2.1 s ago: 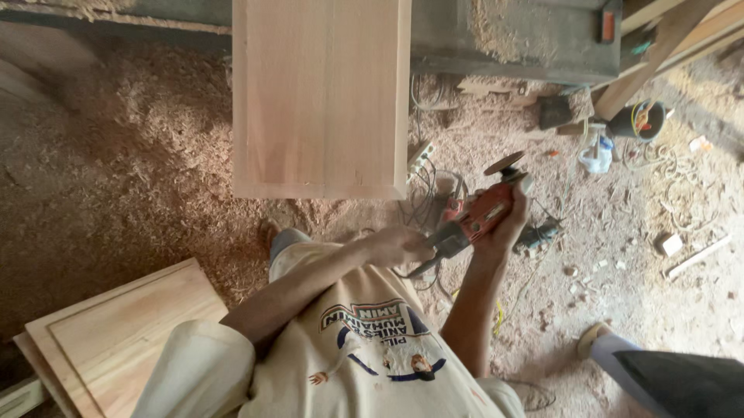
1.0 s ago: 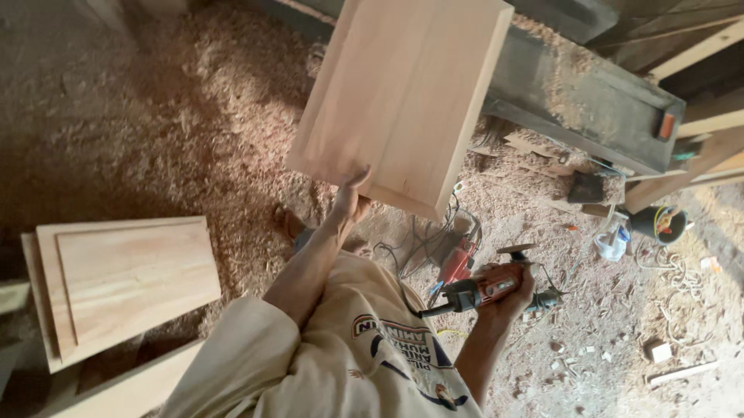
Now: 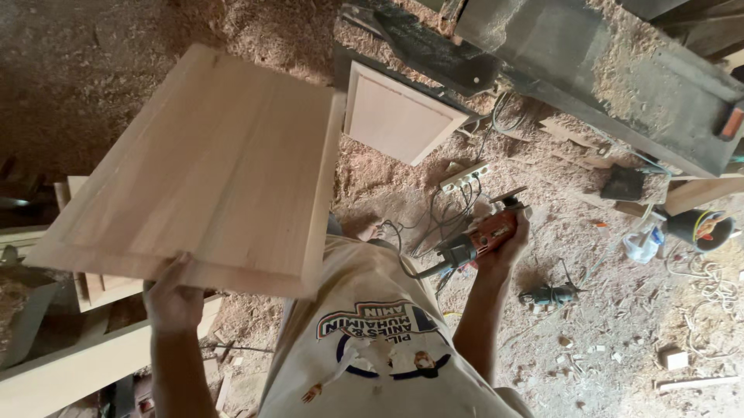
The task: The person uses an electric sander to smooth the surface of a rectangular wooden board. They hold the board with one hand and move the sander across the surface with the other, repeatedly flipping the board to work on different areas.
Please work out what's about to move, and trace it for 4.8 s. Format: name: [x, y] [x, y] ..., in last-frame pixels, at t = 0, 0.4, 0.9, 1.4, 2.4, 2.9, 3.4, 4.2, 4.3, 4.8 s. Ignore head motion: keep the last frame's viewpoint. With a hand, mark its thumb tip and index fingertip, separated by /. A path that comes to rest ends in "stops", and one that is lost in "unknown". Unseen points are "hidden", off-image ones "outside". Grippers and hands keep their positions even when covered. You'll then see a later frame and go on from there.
red electric disc sander: [486, 235] [477, 269] [466, 331] [460, 366] [466, 275] [428, 239] [421, 286] [364, 316] [360, 317] [378, 313]
beveled wooden panel: [215, 168] [282, 171] [367, 151] [390, 156] [377, 128] stops
beveled wooden panel with small knots: [107, 282] [107, 282] [107, 282] [107, 282] [107, 282] [138, 225] [144, 231] [216, 207] [222, 196] [288, 83]
left hand: [182, 262]/[178, 273] [260, 188]/[261, 188] [361, 156]/[358, 153] [390, 158]/[391, 157] [231, 236]/[238, 235] [147, 280]/[138, 276] [134, 246]/[79, 245] [190, 214]/[187, 209] [177, 201]/[174, 202] [173, 103]/[169, 104]
right hand: [520, 215]/[508, 210] [518, 253]/[501, 244] [510, 331]/[499, 316] [507, 371]/[497, 358] [506, 253]/[484, 260] [449, 211]/[440, 211] [451, 254]/[434, 254] [400, 296]/[392, 294] [396, 300]/[389, 298] [418, 305]/[410, 301]

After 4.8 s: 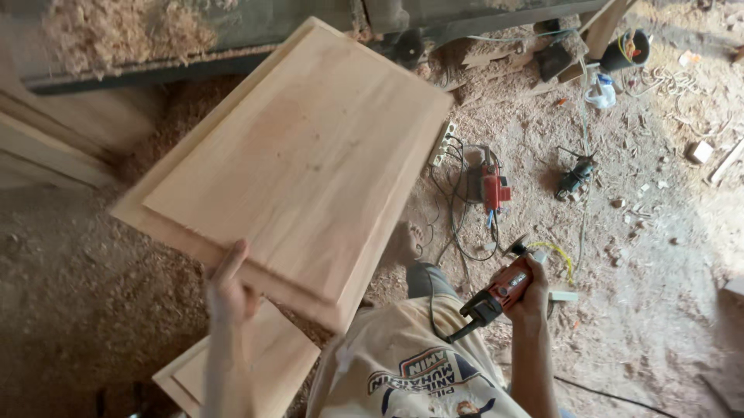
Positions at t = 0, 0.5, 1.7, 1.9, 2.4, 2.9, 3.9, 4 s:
red electric disc sander: [505, 288] [554, 250] [590, 169] [592, 166] [586, 176] [572, 186] [575, 193] [581, 194]
beveled wooden panel with small knots: [296, 168] [374, 99] [402, 75] [429, 82] stops
left hand: [242, 247]/[236, 251] [377, 187]/[366, 179] [448, 160]/[446, 161] [547, 213]/[553, 222] [537, 217]/[540, 221] [512, 220]/[515, 226] [458, 164]/[462, 171] [414, 143]/[416, 149]
right hand: [531, 256]/[521, 259] [578, 219]/[567, 225] [616, 137]/[598, 137] [623, 128]/[609, 138] [623, 143]/[612, 147] [621, 157]/[622, 157] [593, 166]/[601, 168] [589, 165]/[603, 164]

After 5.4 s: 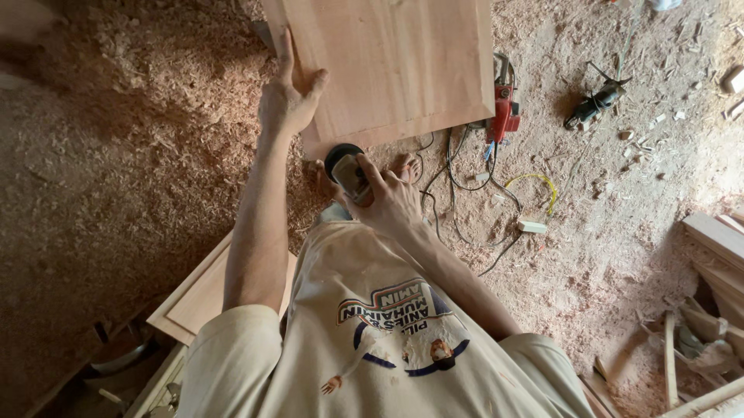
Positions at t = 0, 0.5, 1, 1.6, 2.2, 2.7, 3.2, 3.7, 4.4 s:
red electric disc sander: [358, 186] [359, 177] [462, 161] [455, 173] [520, 154] [471, 159] [521, 159] [462, 163] [383, 173]
beveled wooden panel with small knots: [386, 46] [387, 39] [366, 44] [356, 37] [356, 35] [352, 36] [355, 36] [367, 45] [400, 42]
left hand: [322, 75]/[276, 35] [323, 74]/[279, 33] [310, 83]/[265, 40] [318, 85]/[267, 42] [315, 89]/[267, 48] [315, 76]/[264, 44] [312, 77]/[267, 46] [309, 76]/[267, 44] [320, 61]/[285, 26]
right hand: [347, 198]/[361, 152] [350, 191]/[363, 145] [452, 169]/[471, 133] [448, 185]/[467, 144] [506, 162]/[536, 132] [462, 172]/[486, 133] [508, 167]/[536, 137] [452, 174]/[471, 134] [376, 186]/[385, 142]

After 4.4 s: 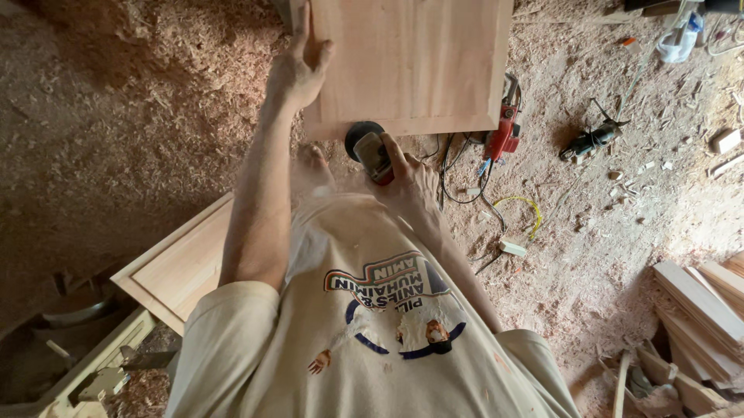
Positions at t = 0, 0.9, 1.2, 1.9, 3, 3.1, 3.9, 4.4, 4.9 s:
red electric disc sander: [375, 161] [324, 173] [354, 157] [369, 170] [494, 139] [522, 135] [544, 148] [539, 137] [523, 100]
beveled wooden panel with small knots: [409, 41] [409, 38] [410, 39] [413, 47] [396, 22] [378, 8] outside outside outside
left hand: [329, 43]/[299, 3] [335, 41]/[303, 1] [337, 43]/[305, 3] [341, 48]/[312, 7] [322, 36]/outside [306, 24]/outside [381, 30]/[398, 34] outside outside
right hand: [367, 173]/[382, 130] [319, 179]/[335, 140] [340, 166]/[361, 128] [361, 180]/[379, 140] [483, 146]/[511, 121] [508, 140]/[540, 121] [544, 116]/[580, 113] [545, 106]/[572, 109] [517, 76]/[552, 67]

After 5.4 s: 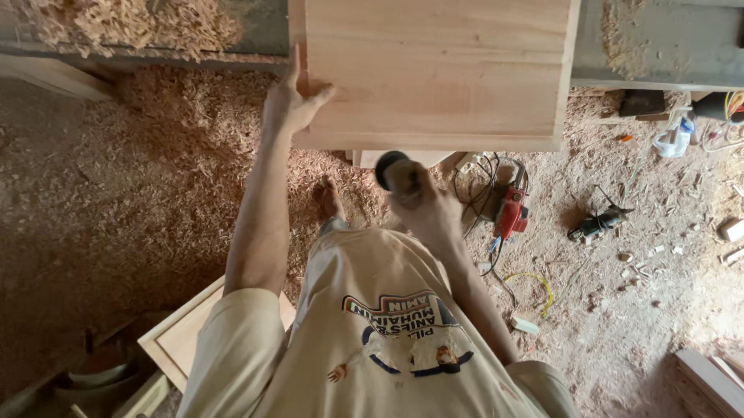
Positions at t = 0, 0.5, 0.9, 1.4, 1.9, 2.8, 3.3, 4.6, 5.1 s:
red electric disc sander: [405, 186] [317, 172] [380, 182] [527, 203] [606, 218] [615, 225] [550, 199] [329, 178] [305, 189]
beveled wooden panel with small knots: [430, 60] [420, 60] [411, 79] [425, 96] [426, 95] [423, 93] [445, 93] [424, 71] [427, 73]
left hand: [331, 90]/[288, 44] [336, 94]/[295, 48] [320, 98]/[278, 51] [322, 123]/[280, 75] [332, 136]/[286, 92] [334, 131]/[287, 93] [350, 117]/[312, 69] [336, 98]/[303, 56] [341, 97]/[306, 50]
right hand: [395, 198]/[414, 167] [313, 191]/[324, 144] [373, 195]/[388, 156] [517, 212]/[542, 181] [590, 220]/[620, 202] [600, 227]/[633, 212] [540, 211]/[560, 184] [329, 188]/[336, 154] [308, 194]/[312, 164]

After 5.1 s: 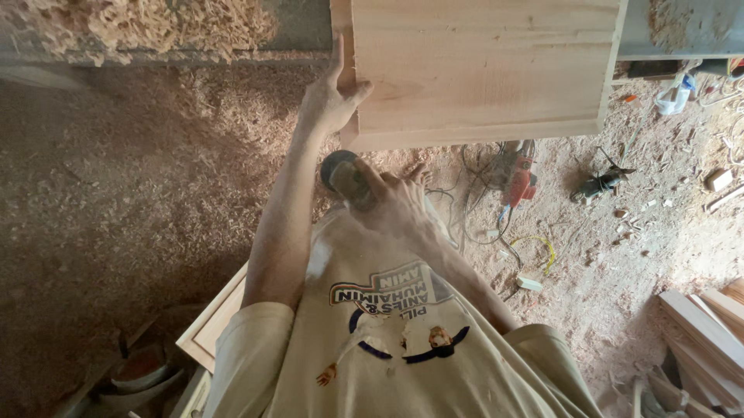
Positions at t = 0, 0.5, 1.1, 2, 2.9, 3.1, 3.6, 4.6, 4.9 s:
red electric disc sander: [352, 186] [372, 170] [518, 184] [648, 168] [613, 194] [559, 214] [475, 214] [594, 205] [559, 213]
beveled wooden panel with small knots: [477, 56] [493, 58] [493, 51] [519, 34] [519, 84] [515, 104] [516, 106] [526, 112] [532, 114]
left hand: [372, 83]/[333, 32] [372, 85]/[339, 36] [370, 64]/[376, 69] [487, 157]/[474, 150] [374, 159]/[368, 155] [433, 138]/[397, 115] [454, 142]/[423, 105] [450, 141]/[426, 101] [457, 145]/[428, 107]
right hand: [355, 191]/[357, 159] [367, 184]/[378, 144] [503, 197]/[534, 161] [646, 155]/[672, 138] [599, 198]/[625, 171] [548, 226]/[565, 188] [468, 229]/[482, 189] [584, 210]/[606, 187] [551, 226]/[569, 195]

